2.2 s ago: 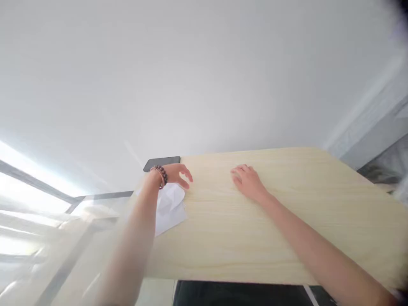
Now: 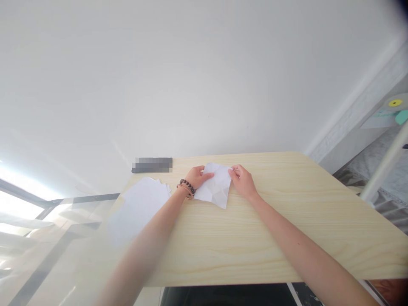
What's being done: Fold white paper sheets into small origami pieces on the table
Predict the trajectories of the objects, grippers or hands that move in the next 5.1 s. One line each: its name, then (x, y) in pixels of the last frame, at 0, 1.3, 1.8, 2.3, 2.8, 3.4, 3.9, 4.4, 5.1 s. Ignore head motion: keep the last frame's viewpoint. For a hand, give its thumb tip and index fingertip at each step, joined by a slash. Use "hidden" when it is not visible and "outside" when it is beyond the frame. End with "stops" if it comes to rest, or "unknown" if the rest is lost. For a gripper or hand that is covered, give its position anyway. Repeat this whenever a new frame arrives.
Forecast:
creased white paper sheet: (215, 184) (218, 175) (220, 176) (219, 178) stops
left hand: (215, 174)/(213, 173) (213, 171)/(213, 173) (214, 175)/(216, 176) (213, 176)/(214, 176) (207, 171)/(214, 174) (216, 181)/(214, 173) (214, 174)/(214, 178) (215, 175)/(213, 176) (218, 182)/(217, 172)
right hand: (231, 171)/(231, 173) (228, 175)/(225, 176) (229, 174)/(228, 176) (229, 174)/(226, 177) (236, 173)/(227, 175) (228, 174)/(230, 177) (228, 174)/(233, 181) (227, 174)/(228, 181) (228, 174)/(228, 176)

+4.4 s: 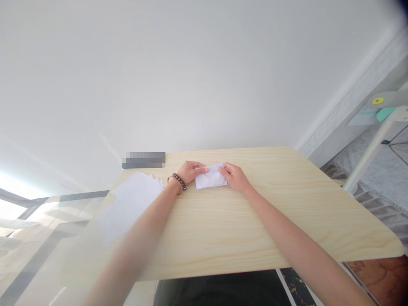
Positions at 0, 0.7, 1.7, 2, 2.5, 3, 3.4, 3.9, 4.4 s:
creased white paper sheet: (211, 176) (213, 175) (215, 176) (215, 175) (215, 177) (212, 177) (210, 182) stops

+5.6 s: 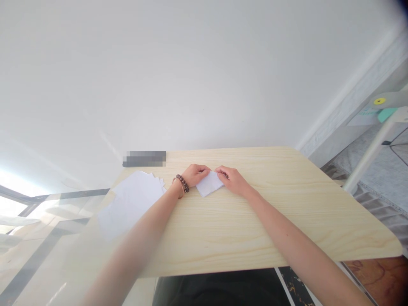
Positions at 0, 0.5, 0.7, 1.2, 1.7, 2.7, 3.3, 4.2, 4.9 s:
creased white paper sheet: (209, 183) (209, 184) (209, 184) (209, 184) (210, 182) (210, 182) (212, 179) (215, 167) (217, 169)
left hand: (209, 172)/(211, 176) (211, 172)/(212, 177) (211, 172)/(212, 176) (209, 172)/(211, 176) (209, 170)/(210, 176) (210, 172)/(211, 174) (203, 173)/(212, 171) (209, 172)/(213, 168) (212, 180)/(217, 176)
right hand: (219, 175)/(216, 177) (217, 174)/(216, 179) (219, 175)/(216, 178) (218, 175)/(215, 179) (220, 174)/(216, 178) (219, 175)/(214, 175) (222, 170)/(219, 168) (218, 174)/(217, 174) (226, 169)/(225, 170)

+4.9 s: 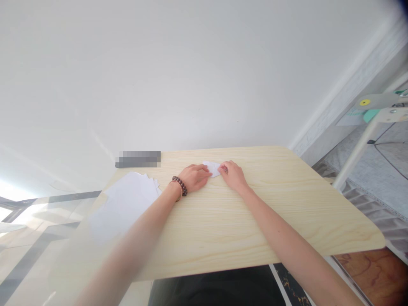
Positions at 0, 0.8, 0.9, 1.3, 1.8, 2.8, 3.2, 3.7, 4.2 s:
left hand: (207, 179)/(213, 176) (208, 181)/(215, 178) (208, 181)/(215, 178) (208, 181)/(215, 178) (209, 181)/(215, 178) (208, 180)/(214, 178) (209, 178)/(212, 177) (208, 177)/(208, 166) (209, 178)/(205, 173)
right hand: (221, 169)/(220, 170) (221, 172)/(220, 167) (226, 171)/(221, 165) (219, 173)/(219, 165) (223, 172)/(219, 164) (220, 172)/(218, 165) (219, 172)/(218, 165) (215, 175)/(217, 166) (215, 176)/(217, 166)

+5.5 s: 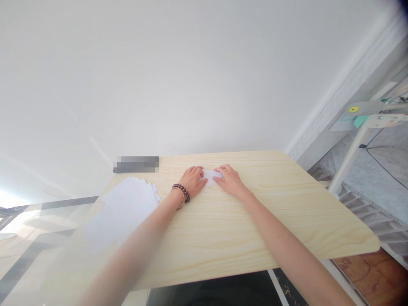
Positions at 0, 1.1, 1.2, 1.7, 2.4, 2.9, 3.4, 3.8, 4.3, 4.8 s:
left hand: (206, 180)/(205, 176) (207, 181)/(208, 178) (207, 181)/(208, 179) (206, 179)/(206, 180) (207, 181)/(206, 172) (207, 181)/(205, 168) (208, 178)/(205, 175) (208, 178)/(207, 177) stops
right hand: (215, 178)/(214, 170) (216, 180)/(213, 179) (216, 180)/(213, 179) (214, 180)/(210, 177) (215, 181)/(214, 178) (215, 179)/(215, 178) (212, 179)/(214, 168) (212, 179)/(214, 176) (212, 178)/(212, 173) (216, 175)/(215, 169)

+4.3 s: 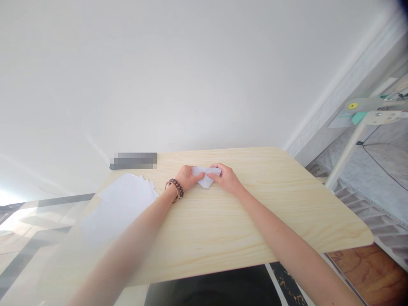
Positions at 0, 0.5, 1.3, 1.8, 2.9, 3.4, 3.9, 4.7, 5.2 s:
right hand: (211, 175)/(210, 170) (214, 172)/(213, 165) (212, 174)/(212, 168) (217, 175)/(211, 167) (218, 168)/(217, 173) (215, 172)/(214, 170) (219, 172)/(214, 171) stops

